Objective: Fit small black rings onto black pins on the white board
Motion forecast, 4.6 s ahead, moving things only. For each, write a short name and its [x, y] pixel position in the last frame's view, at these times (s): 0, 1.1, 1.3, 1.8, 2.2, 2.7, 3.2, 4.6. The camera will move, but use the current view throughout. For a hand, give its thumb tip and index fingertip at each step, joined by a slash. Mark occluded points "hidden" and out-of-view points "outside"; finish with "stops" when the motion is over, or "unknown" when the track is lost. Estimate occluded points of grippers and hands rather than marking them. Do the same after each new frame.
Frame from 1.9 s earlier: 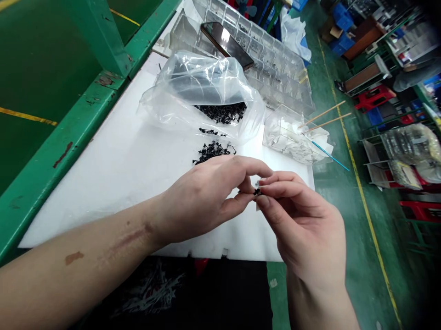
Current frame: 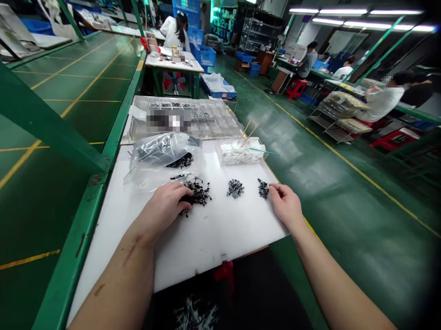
small black pin: hidden [192, 191] [199, 195] [202, 203] [201, 210] [207, 204] [209, 202] [201, 198]
left hand: [189, 201]/[193, 197] [190, 188]/[194, 191] [198, 191]/[198, 195] [201, 201]/[198, 196] [200, 200]/[201, 205] [205, 202]/[208, 209] [209, 204]/[211, 207] [195, 199]/[198, 203]
right hand: [269, 186]/[270, 187] [269, 192]/[269, 189] [213, 209]/[211, 204] [195, 211]/[196, 217] [195, 220]/[201, 232] [197, 209]/[204, 234] [196, 213]/[206, 232] unknown

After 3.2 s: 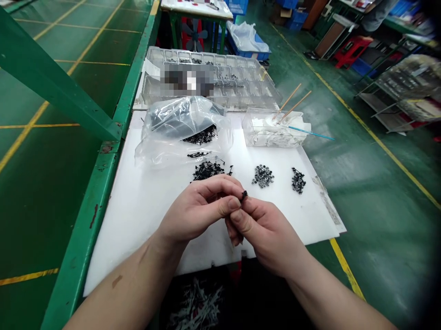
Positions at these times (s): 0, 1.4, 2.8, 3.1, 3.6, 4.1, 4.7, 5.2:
thin blue brush: [308, 132] hidden [327, 152] [319, 178] [307, 179] [309, 178] [306, 179] [325, 131]
small black pin: [243, 196] [227, 185] [236, 185] [239, 187] [239, 188] [240, 189] [241, 190] [234, 188]
left hand: [245, 200]/[247, 205] [220, 187]/[222, 192] [231, 185]/[232, 193] [236, 189]/[236, 196] [236, 189]/[237, 197] [236, 192]/[238, 199] [236, 192]/[237, 200] [229, 187]/[233, 195]

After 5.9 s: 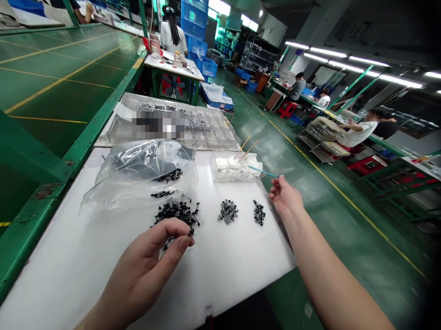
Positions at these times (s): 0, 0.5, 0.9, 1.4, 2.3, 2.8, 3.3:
small black pin: [191, 233] [192, 232] [194, 234] [198, 236] [199, 242] [195, 244] [188, 227]
left hand: [186, 234]/[189, 242] [187, 233]/[189, 239] [191, 235]/[192, 242] [193, 239]/[195, 247] [195, 245]/[197, 248] [195, 244]/[191, 247] [192, 231]/[192, 239]
right hand: [281, 172]/[277, 177] [224, 224]/[218, 224] [219, 221]/[215, 224] [196, 251]/[202, 242] [201, 252]/[196, 244] [200, 251]/[201, 245] [212, 232]/[213, 223]

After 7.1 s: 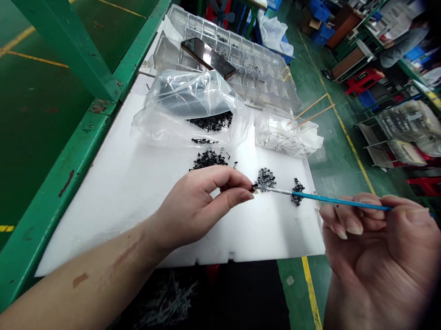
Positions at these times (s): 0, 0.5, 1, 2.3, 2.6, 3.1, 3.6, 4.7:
thin blue brush: hidden hidden [357, 137] [322, 147] stops
small black pin: [253, 188] [254, 188] [245, 187] [241, 185] [245, 186] [250, 187] [253, 190] [261, 204]
small black ring: hidden hidden hidden hidden [262, 187] [278, 189] [266, 201] [268, 207]
left hand: [250, 191]/[249, 197] [249, 190]/[248, 196] [242, 185]/[242, 195] [239, 185]/[238, 189] [240, 185]/[241, 193] [245, 188]/[248, 194] [246, 192]/[248, 198] [243, 192]/[247, 184]

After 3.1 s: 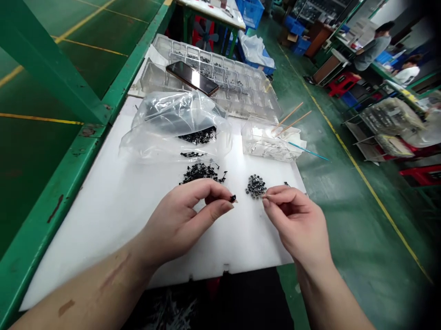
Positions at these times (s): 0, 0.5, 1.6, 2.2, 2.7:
small black pin: [232, 198] [235, 201] [242, 214] [295, 203] hidden
small black ring: [264, 196] [245, 211] [248, 216] hidden hidden
left hand: [228, 199]/[231, 205] [230, 204]/[231, 209] [227, 203]/[229, 195] [206, 195]/[211, 184] [208, 182]/[207, 187]
right hand: [263, 199]/[267, 204] [240, 218]/[250, 212] [240, 220]/[243, 215] [297, 202]/[295, 205] [286, 232]/[281, 238]

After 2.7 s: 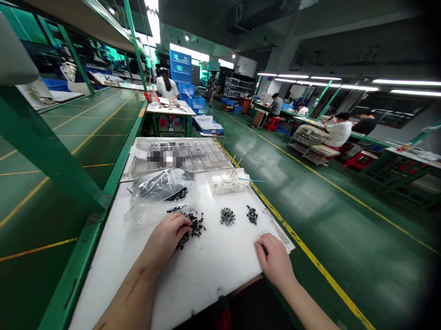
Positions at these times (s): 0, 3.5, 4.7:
small black pin: hidden [214, 218] [213, 232]
left hand: [190, 224]/[191, 229] [214, 218]/[215, 218] [212, 233]/[215, 235]
right hand: [257, 243]/[258, 251] [236, 217]/[233, 208] [218, 236]/[213, 234]

